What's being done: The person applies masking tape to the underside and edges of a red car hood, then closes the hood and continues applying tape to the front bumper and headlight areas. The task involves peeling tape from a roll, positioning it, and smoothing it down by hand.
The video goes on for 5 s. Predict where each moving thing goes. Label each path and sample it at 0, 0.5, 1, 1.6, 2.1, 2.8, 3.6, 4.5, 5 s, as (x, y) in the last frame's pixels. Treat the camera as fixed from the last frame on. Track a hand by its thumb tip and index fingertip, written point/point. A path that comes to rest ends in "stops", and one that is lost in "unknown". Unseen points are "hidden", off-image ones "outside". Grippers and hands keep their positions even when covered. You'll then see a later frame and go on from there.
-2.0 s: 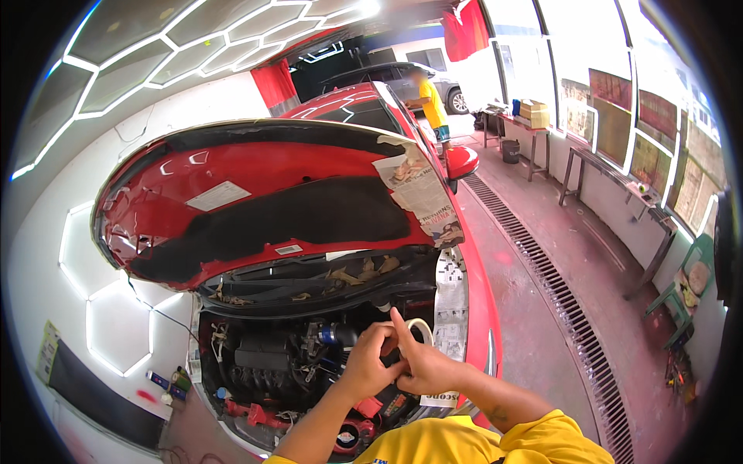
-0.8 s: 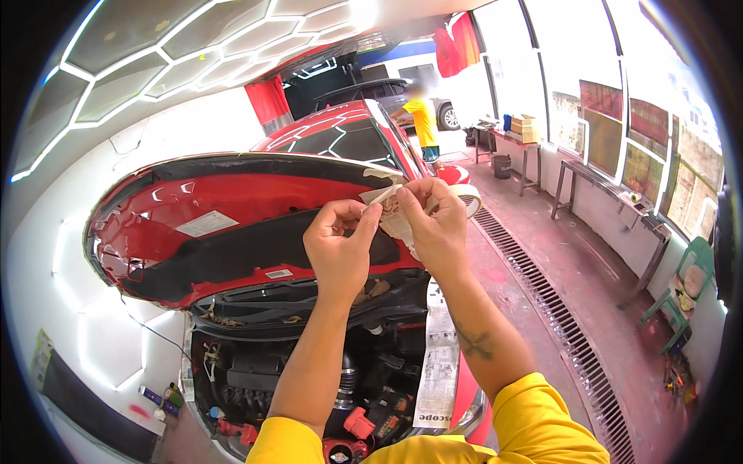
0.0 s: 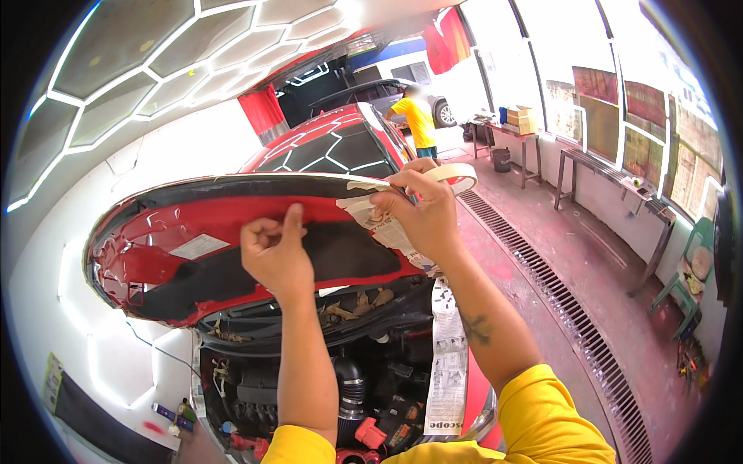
masking tape roll: (450, 179) (495, 217) (453, 409) outside outside outside (183, 291) hidden hidden
white car hood with red underside: (250, 246) (250, 246) (250, 246) (250, 246) (250, 246) (250, 246) (238, 228) (247, 223) (207, 255)
thin black hood prop rod: (161, 351) (161, 351) (161, 351) (161, 351) (161, 351) (161, 351) (161, 351) (152, 327) (240, 407)
left hand: (300, 207)/(280, 224) (307, 435)/(303, 438) outside outside outside outside (141, 351)/(143, 347) (135, 328)/(138, 327) (234, 429)/(242, 428)
right hand: (376, 199)/(391, 184) (436, 210)/(458, 177) (429, 418)/(429, 413) outside outside (240, 457)/(245, 443) (173, 254)/(185, 247) (173, 213)/(200, 214) unknown

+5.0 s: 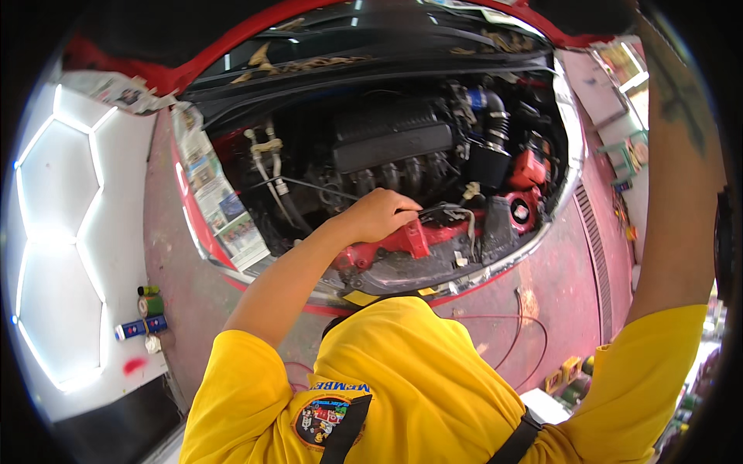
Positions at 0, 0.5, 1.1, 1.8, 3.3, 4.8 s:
masking tape roll: hidden hidden hidden hidden (487, 283) (551, 328)
white car hood with red underside: outside (176, 0) (412, 77) (425, 149) (438, 164) (465, 141)
thin black hood prop rod: (342, 194) (348, 210) hidden hidden hidden hidden
left hand: (414, 218)/(415, 211) (402, 230)/(397, 229) (502, 426)/(508, 297) (389, 382)/(420, 353) (366, 301)/(373, 292) (419, 354)/(415, 353)

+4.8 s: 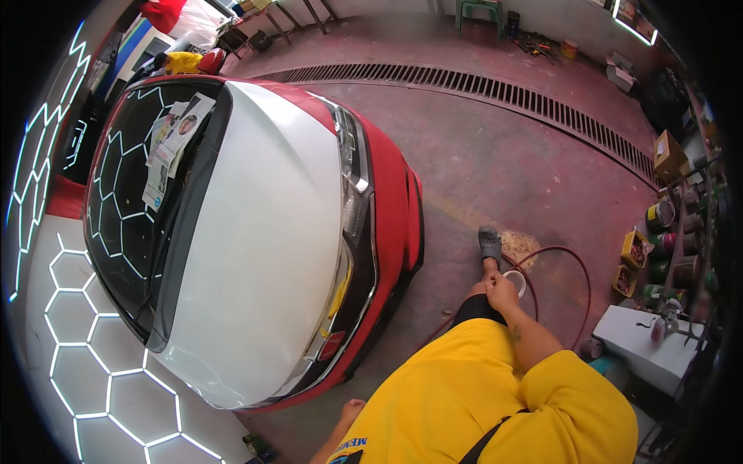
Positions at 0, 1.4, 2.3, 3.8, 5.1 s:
masking tape roll: (513, 284) hidden (400, 96) (472, 110) (494, 130)
left hand: (364, 403)/(363, 403) (399, 255)/(396, 258) (400, 110)/(393, 114) (492, 119)/(474, 115) (509, 136)/(496, 137)
right hand: (488, 283)/(493, 277) (526, 212)/(530, 204) (418, 97)/(410, 99) (496, 126)/(483, 120) (514, 138)/(501, 138)

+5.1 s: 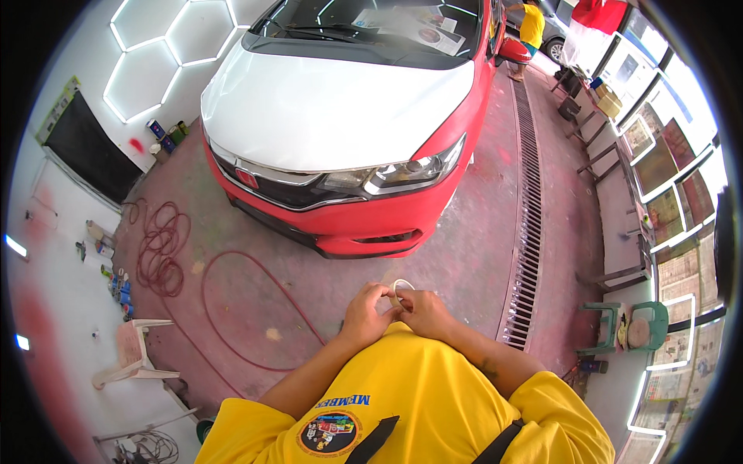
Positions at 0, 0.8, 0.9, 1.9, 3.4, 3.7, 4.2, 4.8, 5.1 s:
masking tape roll: (402, 295) (383, 300) (383, 301) (371, 306) (455, 221) (418, 213) (426, 209) (409, 198) (405, 197)
short masking tape strip: hidden hidden hidden (352, 308) (398, 197) (388, 196) (412, 188) (406, 166) (403, 163)
left hand: (397, 310)/(391, 293) (370, 304)/(368, 298) (372, 303)/(369, 298) (356, 309)/(351, 307) (390, 193)/(387, 194) (385, 190)/(381, 189) (410, 178)/(406, 175) (417, 148)/(418, 151) (411, 147)/(412, 151)
right hand: (395, 315)/(398, 303) (377, 320)/(380, 308) (377, 321)/(383, 309) (369, 325)/(367, 302) (431, 202)/(426, 207) (396, 198)/(392, 202) (409, 191)/(404, 196) (400, 173)/(396, 174) (396, 170)/(392, 171)

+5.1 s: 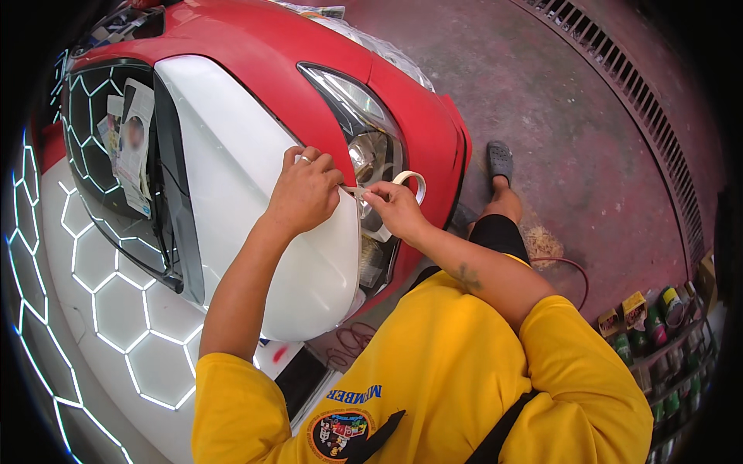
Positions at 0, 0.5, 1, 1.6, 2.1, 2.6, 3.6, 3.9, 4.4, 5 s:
masking tape roll: (409, 188) (407, 189) (405, 188) (403, 188) (404, 189) (423, 185) (385, 147) (397, 161) (368, 159) (394, 174)
right hand: (364, 197)/(364, 197) (362, 197)/(365, 197) (360, 197)/(365, 197) (359, 191)/(365, 198) (359, 190)/(366, 196) (370, 191)/(397, 204) (356, 193)/(358, 175) (383, 197)/(355, 195) (373, 190)/(346, 193) (364, 212)/(356, 194)

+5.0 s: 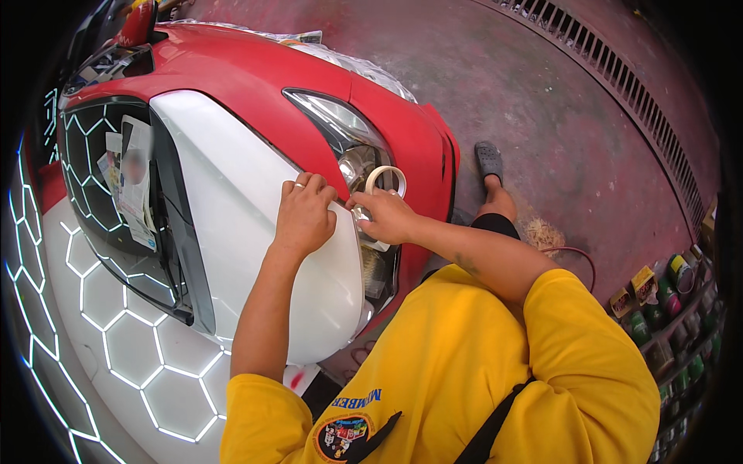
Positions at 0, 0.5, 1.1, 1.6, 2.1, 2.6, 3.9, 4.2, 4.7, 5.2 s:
masking tape roll: (385, 183) (391, 183) (433, 188) (454, 281) (406, 431) (400, 435) (297, 397) (292, 393) (295, 390) (314, 385)
left hand: (324, 209)/(332, 199) (304, 253)/(302, 237) (326, 322)/(319, 314) (434, 373)/(425, 369) (424, 436)/(401, 445) (412, 438)/(401, 440) (301, 401)/(297, 398) (297, 397)/(291, 393) (296, 392)/(294, 388) (314, 382)/(316, 387)
right hand: (361, 223)/(352, 206) (355, 216)/(359, 210) (400, 213)/(401, 196) (472, 289)/(454, 276) (428, 424)/(407, 424) (414, 435)/(409, 435) (303, 401)/(302, 399) (298, 397)/(296, 393) (299, 392)/(297, 385) (318, 344)/(327, 338)

